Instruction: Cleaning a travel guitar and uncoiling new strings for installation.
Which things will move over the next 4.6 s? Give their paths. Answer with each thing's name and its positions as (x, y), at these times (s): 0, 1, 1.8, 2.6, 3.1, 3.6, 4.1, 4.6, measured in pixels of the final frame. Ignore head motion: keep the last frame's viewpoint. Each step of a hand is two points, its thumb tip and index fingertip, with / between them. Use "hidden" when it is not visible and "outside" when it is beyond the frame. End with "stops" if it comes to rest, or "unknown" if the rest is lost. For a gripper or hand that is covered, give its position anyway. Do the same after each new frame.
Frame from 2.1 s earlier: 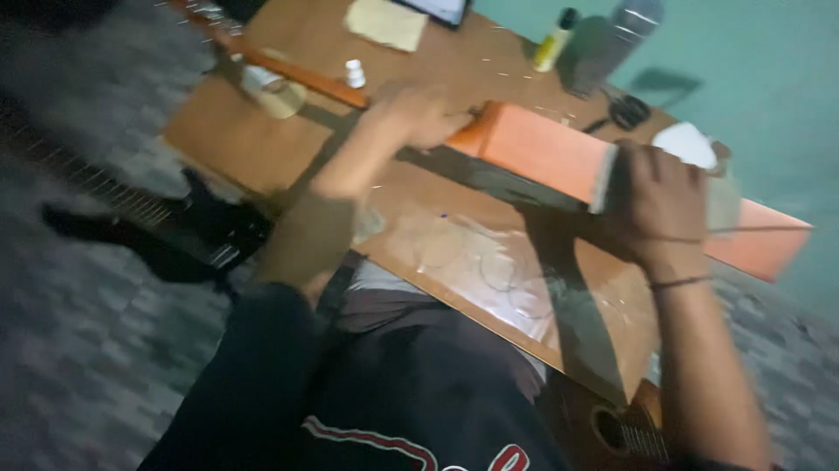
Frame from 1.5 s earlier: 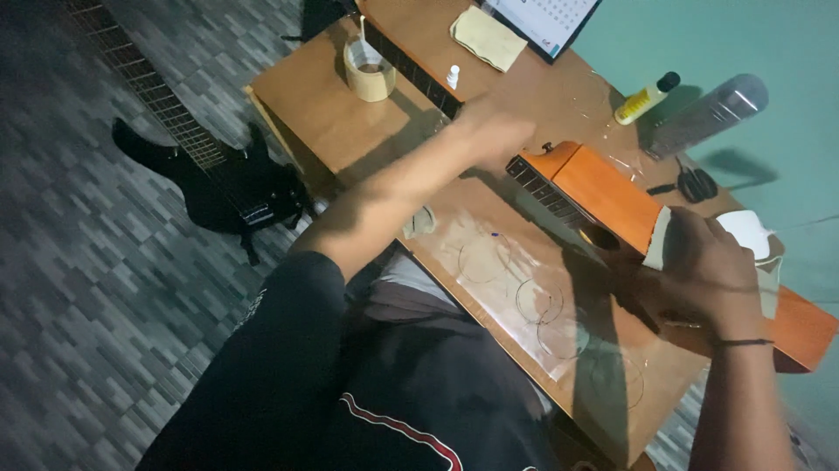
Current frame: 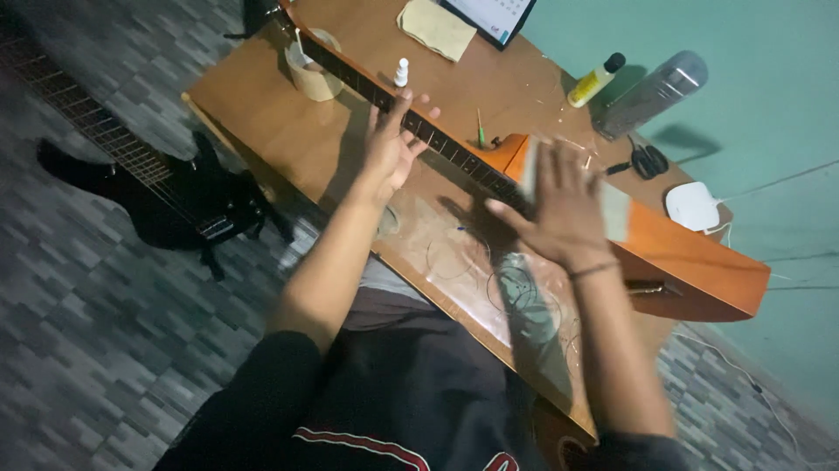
orange travel guitar: (506, 170) (517, 186) (514, 168) (511, 158) (529, 162) (520, 162) stops
grey-green wiping cloth: (577, 194) (497, 156) (577, 193) (455, 124) (370, 76) hidden hidden hidden
left hand: (405, 95)/(373, 103) (403, 95)/(375, 107) (402, 93)/(375, 99) (400, 126)/(395, 101) (395, 114)/(363, 112) (396, 70)/(364, 85) (390, 78)/(356, 82) (392, 99)/(369, 84)
right hand: (487, 202)/(539, 140) (410, 124)/(428, 130) (532, 210)/(569, 162) (340, 24)/(332, 72) (376, 45)/(364, 91) (399, 121)/(405, 95) (422, 104)/(415, 107) (321, 10)/(324, 40)

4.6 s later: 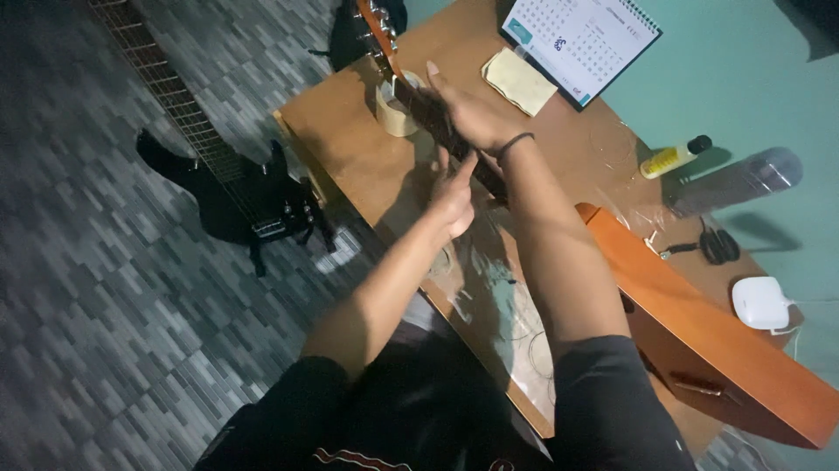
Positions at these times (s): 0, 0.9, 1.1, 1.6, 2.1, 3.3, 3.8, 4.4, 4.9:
orange travel guitar: (593, 228) (588, 236) (592, 239) (635, 243) (655, 258) (590, 251) (587, 242) (583, 243) (609, 253)
grey-green wiping cloth: hidden (799, 446) outside outside hidden hidden hidden hidden (721, 394)
left hand: (470, 148)/(448, 128) (477, 143)/(480, 133) (493, 152)/(496, 146) (523, 152)/(522, 147) (540, 160)/(559, 134) (511, 168)/(507, 149) (509, 152)/(506, 131) (502, 161)/(496, 159) (644, 321)/(638, 272)
right hand: (430, 69)/(418, 86) outside/(834, 402) outside outside outside/(837, 465) (766, 407)/(777, 398) (757, 398)/(766, 393) (763, 401)/(798, 410) (706, 380)/(789, 388)

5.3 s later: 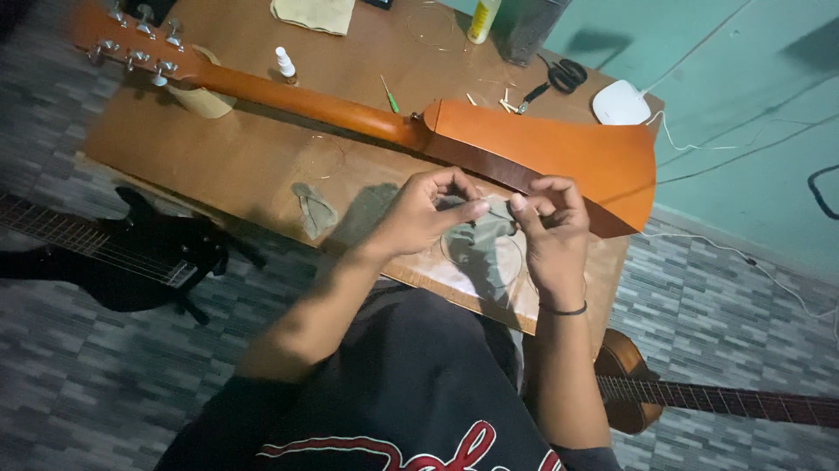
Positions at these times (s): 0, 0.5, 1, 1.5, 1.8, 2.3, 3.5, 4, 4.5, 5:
orange travel guitar: (430, 131) (430, 131) (430, 131) (430, 131) (430, 131) (433, 128) (422, 125) (422, 125) (438, 106) (427, 116)
grey-green wiping cloth: (490, 217) (473, 222) (483, 217) (488, 159) (486, 144) (478, 159) (521, 168) (496, 130) (480, 128) (489, 125)
left hand: (486, 209)/(478, 200) (480, 211)/(467, 198) (457, 198)/(449, 157) (501, 150)/(506, 125) (453, 140)/(461, 115) (391, 142)/(385, 109) (537, 121)/(510, 132) (455, 123)/(466, 119) (436, 143)/(446, 116) (430, 149)/(433, 114)
right hand: (515, 198)/(536, 184) (473, 226)/(485, 219) (511, 249)/(522, 223) (515, 151)/(537, 146) (481, 189)/(498, 155) (479, 129)/(490, 110) (562, 128)/(552, 140) (505, 148)/(511, 146) (506, 130)/(515, 126) (567, 128)/(586, 112)

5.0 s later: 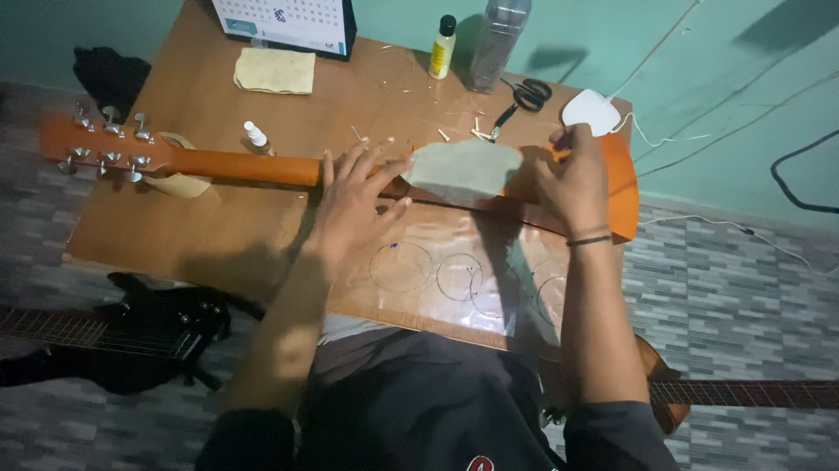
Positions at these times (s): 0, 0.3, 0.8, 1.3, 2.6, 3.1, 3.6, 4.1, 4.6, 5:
orange travel guitar: (401, 173) (399, 174) (411, 171) (398, 178) (428, 172) (428, 172) (422, 177) (422, 175) (424, 172) (415, 176)
grey-green wiping cloth: (464, 170) (474, 165) (609, 184) (461, 163) (369, 197) (293, 218) (223, 170) (177, 160) (152, 156) (111, 158)
left hand: (410, 203)/(407, 168) (411, 199)/(399, 149) (416, 197)/(406, 152) (417, 196)/(407, 153) (377, 212)/(357, 169) (282, 213)/(271, 212) (198, 202)/(143, 168) (196, 204)/(115, 182) (205, 211)/(141, 182) (196, 208)/(135, 180)
right hand: (541, 158)/(557, 141) (423, 163)/(423, 141) (575, 185)/(595, 151) (413, 169)/(417, 129) (368, 187)/(359, 189) (306, 225)/(303, 208) (234, 202)/(228, 186) (196, 177)/(173, 154) (159, 168)/(152, 157) (108, 167)/(99, 158)

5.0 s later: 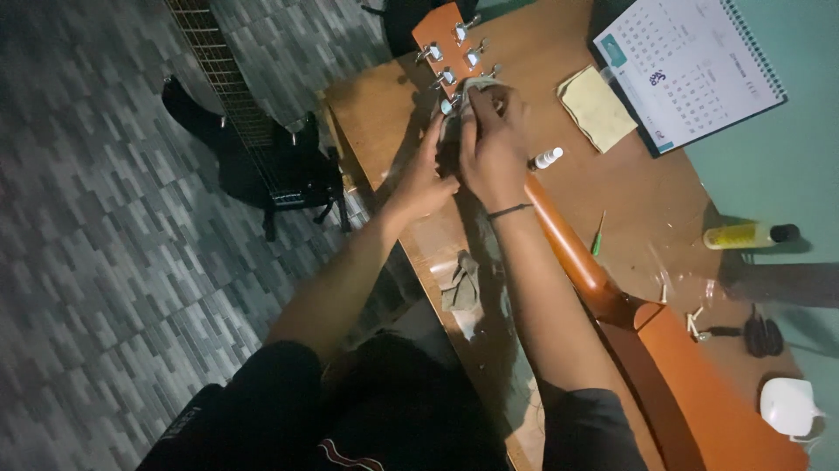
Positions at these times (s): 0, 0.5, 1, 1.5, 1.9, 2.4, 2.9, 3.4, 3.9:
grey-green wiping cloth: (469, 94) (460, 67) (427, 28) (454, 45) (490, 130) (486, 218) (454, 218) (469, 225) (469, 225)
left hand: (460, 173)/(445, 109) (458, 173)/(456, 138) (455, 176)/(450, 148) (456, 173)/(428, 131) (446, 165)/(426, 115) (487, 242)/(493, 227) (472, 214)/(461, 183) (457, 159)/(451, 131) (445, 148)/(457, 127)
right hand: (472, 109)/(466, 90) (460, 84)/(448, 66) (431, 54)/(413, 54) (445, 78)/(451, 58) (493, 150)/(494, 149) (508, 304)/(528, 278) outside outside outside

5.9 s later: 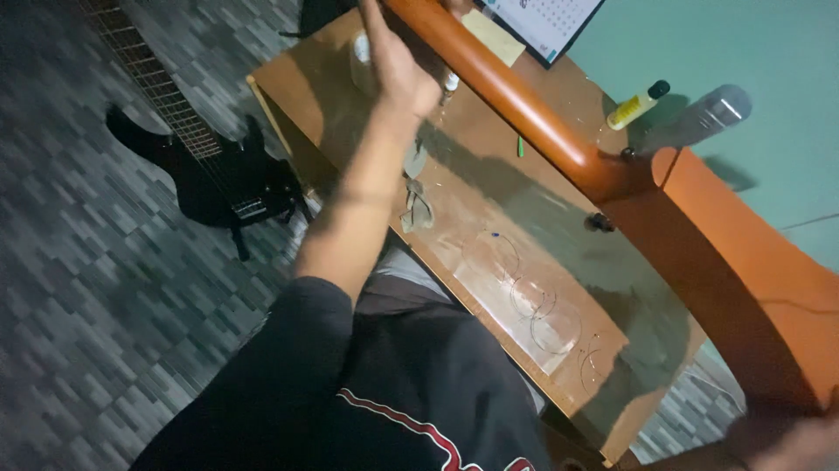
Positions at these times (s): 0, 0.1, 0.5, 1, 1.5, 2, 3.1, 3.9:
orange travel guitar: (642, 190) (640, 190) (638, 221) (630, 217) (608, 203) (602, 192) (555, 152) (573, 149)
roll of tan tape: (366, 65) (366, 65) (366, 65) (366, 65) (366, 65) (366, 65) (366, 65) (353, 45)
left hand: outside outside/(435, 7) outside outside/(473, 16) (465, 24)/(472, 37) (489, 49)/(498, 47) (479, 57)/(458, 62) (370, 41)/(338, 40)

